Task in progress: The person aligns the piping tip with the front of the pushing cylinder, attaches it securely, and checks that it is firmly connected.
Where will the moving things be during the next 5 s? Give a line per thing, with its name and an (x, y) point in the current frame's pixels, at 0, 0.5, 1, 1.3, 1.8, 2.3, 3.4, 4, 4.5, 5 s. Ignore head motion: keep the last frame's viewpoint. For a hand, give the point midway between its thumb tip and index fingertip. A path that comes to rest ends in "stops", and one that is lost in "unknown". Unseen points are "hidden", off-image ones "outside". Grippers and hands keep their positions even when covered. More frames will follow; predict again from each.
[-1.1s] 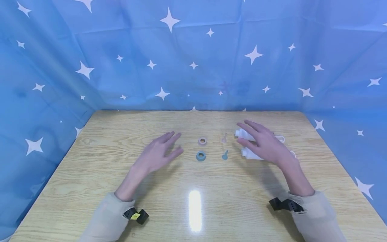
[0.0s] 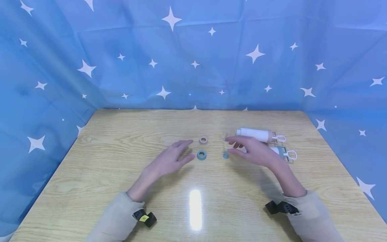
teal screw-on collar ring: (201, 155) (201, 155) (201, 155) (203, 155) (202, 156) (201, 155) (206, 145) (210, 145) (214, 149) (213, 147)
teal piping tip: (226, 155) (226, 155) (226, 156) (226, 157) (226, 158) (226, 155) (222, 146) (223, 147) (221, 148) (216, 150)
left hand: (198, 148) (202, 151) (210, 154) (211, 156) (210, 157) (209, 157) (213, 147) (215, 148) stops
right hand: (232, 146) (231, 151) (231, 155) (231, 157) (231, 159) (232, 153) (228, 150) (228, 151) (224, 151) (224, 152)

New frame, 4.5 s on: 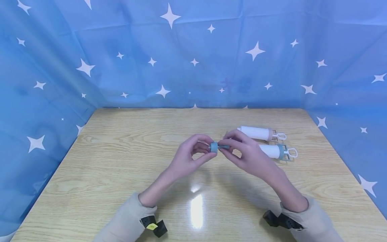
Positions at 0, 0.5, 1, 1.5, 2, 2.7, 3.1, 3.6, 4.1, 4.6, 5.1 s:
teal piping tip: (221, 147) (216, 149) (212, 148) (211, 145) (209, 148) (207, 152) (207, 152) (206, 151) stops
right hand: (224, 149) (224, 150) (224, 146) (225, 148) (226, 149) (226, 150) (225, 150) (226, 148) (234, 141) (239, 139) (247, 138)

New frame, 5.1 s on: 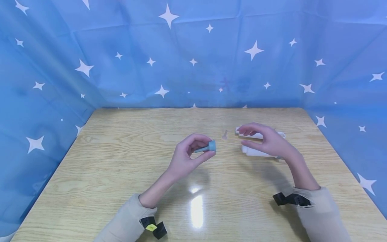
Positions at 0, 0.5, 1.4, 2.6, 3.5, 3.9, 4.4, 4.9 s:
white piping cylinder with teal plunger end: (264, 151) (264, 151) (264, 151) (265, 152) (256, 141) (252, 139) (247, 143) (241, 146)
right hand: (246, 138) (249, 141) (251, 149) (257, 150) (250, 138) (246, 138) (241, 144) (236, 150)

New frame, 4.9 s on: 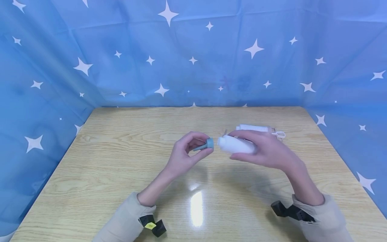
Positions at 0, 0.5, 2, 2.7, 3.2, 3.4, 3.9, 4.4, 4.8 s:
teal screw-on collar ring: (210, 143) (211, 144) (214, 147) stops
left hand: (215, 146) (216, 147) (219, 150) (219, 150) (220, 150) (220, 150) (220, 152) (220, 151) (219, 149)
right hand: (236, 149) (234, 151) (230, 153) stops

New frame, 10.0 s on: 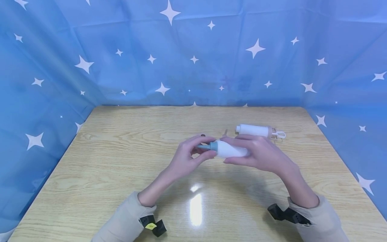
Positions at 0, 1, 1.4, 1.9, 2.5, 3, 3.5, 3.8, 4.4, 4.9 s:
teal screw-on collar ring: (213, 147) (212, 148) (213, 147) (211, 149) (211, 149) (206, 144) (199, 140) (196, 140) (192, 149) (190, 157)
teal piping tip: (205, 147) (203, 148) (204, 148) (202, 149) (202, 149) (197, 144) (190, 140) (187, 141) (184, 150) (184, 157)
white piping cylinder with teal plunger end: (237, 150) (234, 152) (235, 151) (233, 153) (234, 153) (231, 148) (223, 144) (219, 144) (213, 152) (212, 159)
left hand: (221, 149) (219, 150) (220, 150) (219, 152) (219, 151) (214, 146) (207, 142) (203, 143) (202, 152) (199, 160)
right hand: (230, 151) (227, 153) (229, 153) (228, 154) (227, 153) (233, 150) (235, 148) (233, 149) (228, 156) (226, 162)

